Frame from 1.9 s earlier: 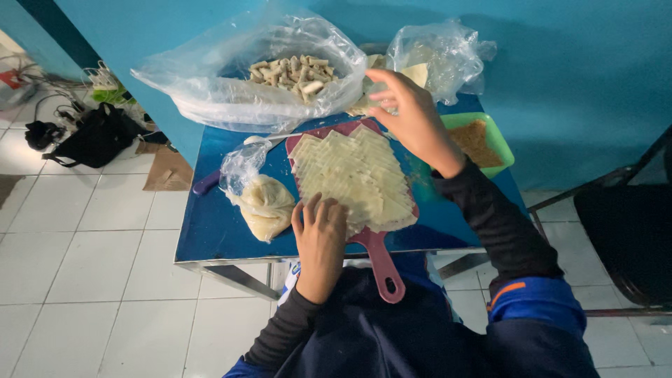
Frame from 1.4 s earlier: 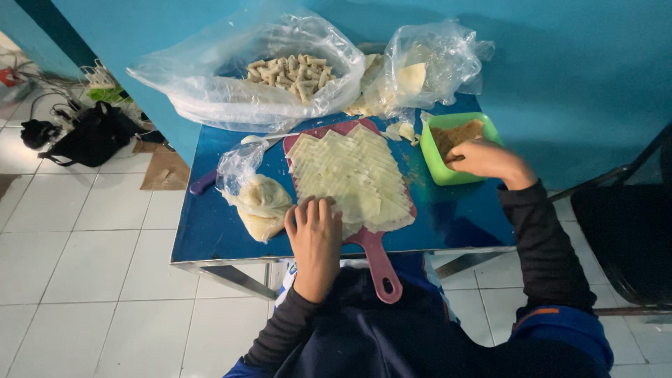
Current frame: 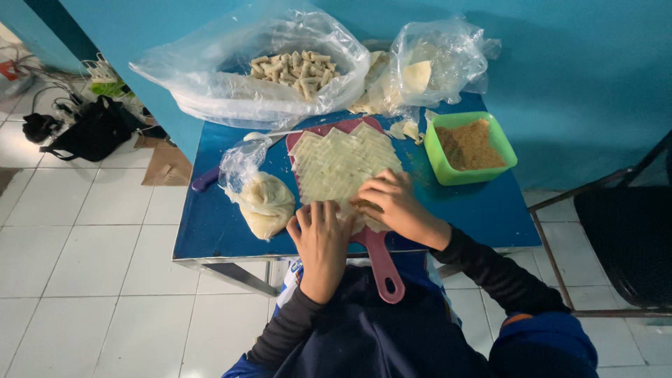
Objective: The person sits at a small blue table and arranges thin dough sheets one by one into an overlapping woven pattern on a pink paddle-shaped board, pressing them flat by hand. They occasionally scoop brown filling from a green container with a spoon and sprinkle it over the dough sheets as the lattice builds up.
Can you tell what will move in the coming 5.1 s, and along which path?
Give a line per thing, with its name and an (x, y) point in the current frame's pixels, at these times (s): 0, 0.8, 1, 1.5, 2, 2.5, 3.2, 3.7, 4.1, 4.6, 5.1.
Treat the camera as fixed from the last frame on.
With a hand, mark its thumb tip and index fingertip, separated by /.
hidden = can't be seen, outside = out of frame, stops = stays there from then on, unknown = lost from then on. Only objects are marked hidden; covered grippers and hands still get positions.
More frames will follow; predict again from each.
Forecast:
thin dough wrapper with filling: (354, 213) (364, 209) (365, 208) (365, 205) (361, 206) (360, 208) (358, 199) (360, 206) (359, 200) (355, 195) (356, 191)
left hand: (352, 218)/(335, 208) (352, 217)/(347, 204) (357, 215)/(352, 202) (361, 219)/(357, 195) (357, 213)/(352, 193) (358, 221)/(353, 209) (355, 204)/(351, 199) (351, 212)/(355, 202) (349, 210)/(351, 195) (349, 198)/(347, 190) (352, 198)/(347, 191)
right hand: (360, 214)/(358, 202) (381, 203)/(382, 192) (378, 204)/(383, 195) (371, 201)/(372, 191) (372, 212)/(367, 204) (377, 213)/(368, 208) (363, 202)/(365, 192) (369, 211)/(368, 198) (367, 204)/(365, 193) (369, 204)/(363, 193) (364, 199)/(360, 186)

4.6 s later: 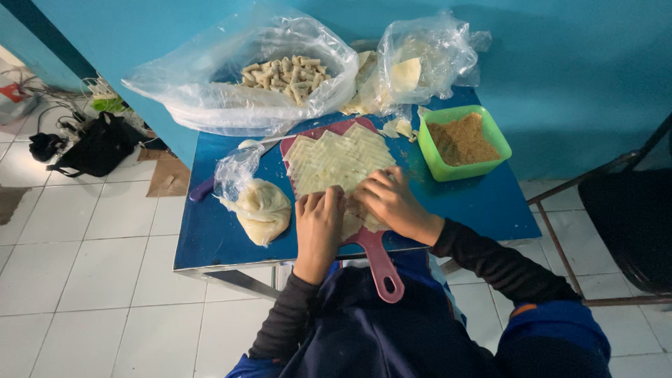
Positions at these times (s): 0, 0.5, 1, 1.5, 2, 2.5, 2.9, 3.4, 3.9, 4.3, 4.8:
thin dough wrapper with filling: (350, 196) (351, 193) (349, 189) (346, 185) (358, 180) hidden hidden hidden hidden hidden hidden
left hand: (344, 200)/(341, 192) (347, 200)/(342, 193) (343, 192)/(339, 187) (334, 208)/(331, 184) (333, 215)/(336, 202) (336, 212)/(332, 199) (335, 212)/(332, 202) (332, 211)/(327, 201) (352, 227)/(349, 212) (334, 213)/(330, 200) (348, 209)/(326, 203)
right hand: (364, 204)/(357, 194) (359, 200)/(355, 187) (357, 191)/(353, 181) (360, 193)/(352, 181) (367, 184)/(361, 175) (446, 119)/(449, 111) (451, 162)/(447, 157) (445, 157)/(445, 155) (391, 163)/(393, 162) (349, 208)/(349, 200) (360, 194)/(363, 190)

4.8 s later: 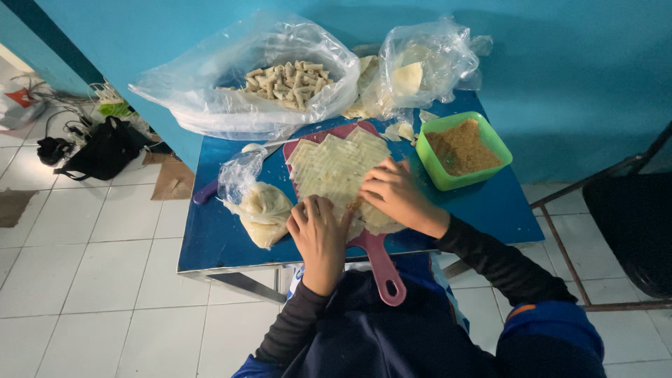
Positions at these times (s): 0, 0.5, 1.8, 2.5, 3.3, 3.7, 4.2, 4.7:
thin dough wrapper with filling: (352, 208) (360, 204) (357, 201) (356, 207) (353, 196) stops
left hand: (349, 212)/(327, 206) (350, 208)/(344, 199) (352, 207)/(348, 199) (347, 217)/(348, 207) (349, 201)/(343, 197) stops
right hand: (361, 197)/(364, 193) (374, 202)/(378, 193) (362, 201)/(361, 193) (370, 210)/(360, 203) (357, 197)/(356, 192) (366, 202)/(359, 194) (361, 199)/(357, 190) (359, 196)/(357, 188)

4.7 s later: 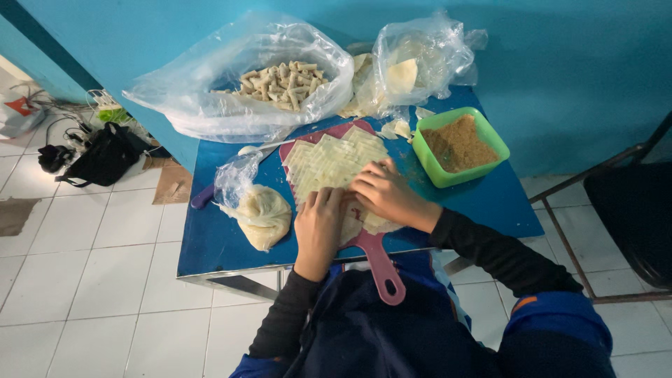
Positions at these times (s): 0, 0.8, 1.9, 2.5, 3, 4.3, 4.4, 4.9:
thin dough wrapper with filling: (350, 194) (345, 187) (352, 164) hidden hidden hidden hidden hidden
left hand: (345, 201)/(341, 194) (340, 200)/(336, 177) (333, 218)/(336, 199) (335, 219)/(336, 198) (334, 220)/(337, 201) (332, 212)/(324, 201) (332, 212)/(325, 202) (338, 208)/(318, 197)
right hand: (356, 196)/(354, 188) (355, 187)/(348, 179) (358, 169)/(357, 157) (405, 113)/(419, 110) (449, 160)/(443, 155) (402, 155)/(405, 156) (366, 176)/(367, 174) (345, 204)/(341, 195)

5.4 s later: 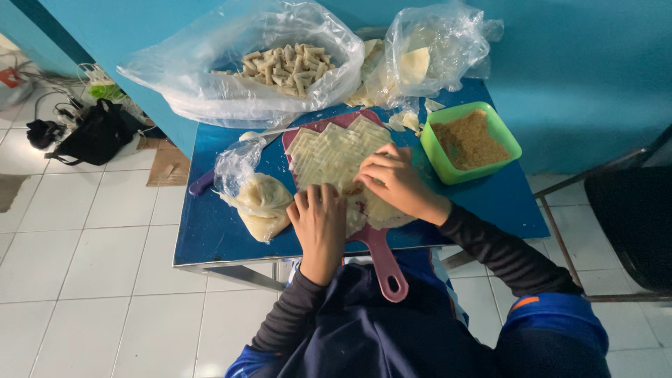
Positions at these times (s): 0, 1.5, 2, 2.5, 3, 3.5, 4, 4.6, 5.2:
left hand: (340, 198)/(331, 193) (351, 195)/(342, 181) (347, 203)/(345, 191) (343, 191)/(340, 187) (343, 188)/(337, 189) (347, 189)/(338, 186) (346, 184)/(341, 185) (347, 194)/(342, 188) (343, 183)/(342, 181)
right hand: (360, 184)/(359, 181) (360, 197)/(358, 181) (372, 203)/(358, 193) (358, 193)/(358, 182) (353, 200)/(355, 185) (356, 192)/(356, 182) (356, 188)/(355, 179) (366, 194)/(360, 183) (361, 185)/(356, 178)

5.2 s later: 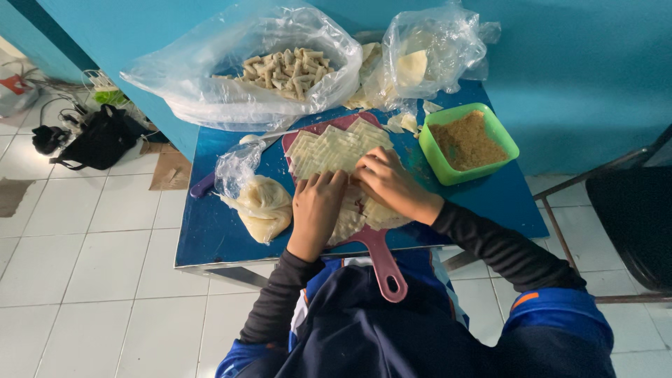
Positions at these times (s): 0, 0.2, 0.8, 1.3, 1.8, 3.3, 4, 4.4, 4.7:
thin dough wrapper with filling: (352, 181) (350, 178) (352, 177) (349, 174) (352, 169) (344, 93) hidden hidden hidden
left hand: (343, 184)/(342, 182) (340, 190)/(343, 181) (340, 189)/(340, 182) (338, 184)/(336, 163) (334, 203)/(339, 188) (342, 207)/(340, 198) (343, 199)/(340, 190) (337, 198)/(335, 187) (335, 198)/(331, 185)
right hand: (361, 186)/(356, 179) (359, 184)/(354, 173) (359, 181)/(357, 173) (364, 182)/(357, 174) (352, 171)/(349, 162) (378, 114)/(371, 78) (460, 161)/(458, 160) (455, 163)/(461, 163) (459, 164)/(455, 160)

